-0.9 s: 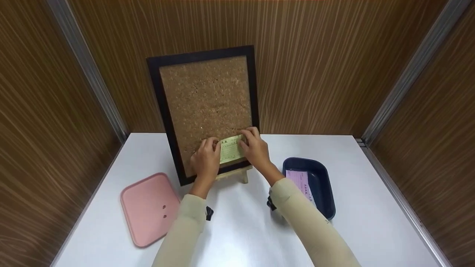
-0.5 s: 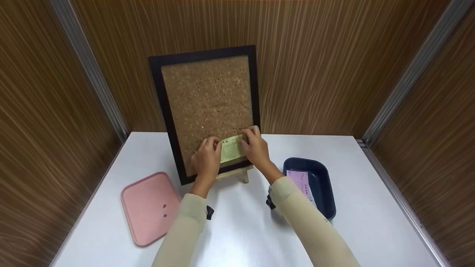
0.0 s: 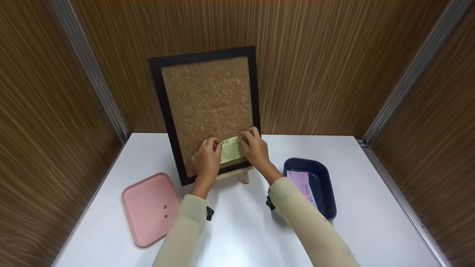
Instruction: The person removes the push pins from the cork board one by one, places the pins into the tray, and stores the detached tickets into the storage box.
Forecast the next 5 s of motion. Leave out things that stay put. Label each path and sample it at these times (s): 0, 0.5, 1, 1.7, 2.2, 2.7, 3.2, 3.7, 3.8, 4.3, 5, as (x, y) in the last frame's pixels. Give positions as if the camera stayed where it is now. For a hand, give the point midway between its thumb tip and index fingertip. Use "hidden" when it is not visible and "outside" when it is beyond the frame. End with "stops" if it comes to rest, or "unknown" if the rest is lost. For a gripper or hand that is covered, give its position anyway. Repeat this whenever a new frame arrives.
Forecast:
yellow-green paper ticket: (232, 150) (232, 150) (232, 150) (233, 150) (233, 150) (234, 150) (234, 150) (236, 150) (239, 150) (262, 151) (300, 169)
left hand: (225, 141) (225, 141) (225, 141) (225, 141) (226, 139) (226, 140) (225, 144) (220, 155) (218, 157) (208, 166) (176, 183)
right hand: (242, 136) (242, 138) (242, 139) (248, 137) (247, 138) (247, 138) (249, 138) (261, 140) (265, 140) (291, 146) (330, 167)

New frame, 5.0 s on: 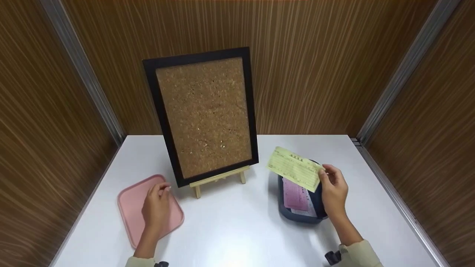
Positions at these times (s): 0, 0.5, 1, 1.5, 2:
yellow-green paper ticket: (295, 168) (312, 178) (307, 179) (300, 186) (306, 191)
small metal push pin: (165, 189) (155, 200) (155, 206) (156, 207) hidden
left hand: (173, 184) (159, 196) (158, 201) (159, 203) (160, 206)
right hand: (325, 166) (340, 177) (332, 177) (324, 182) (332, 186)

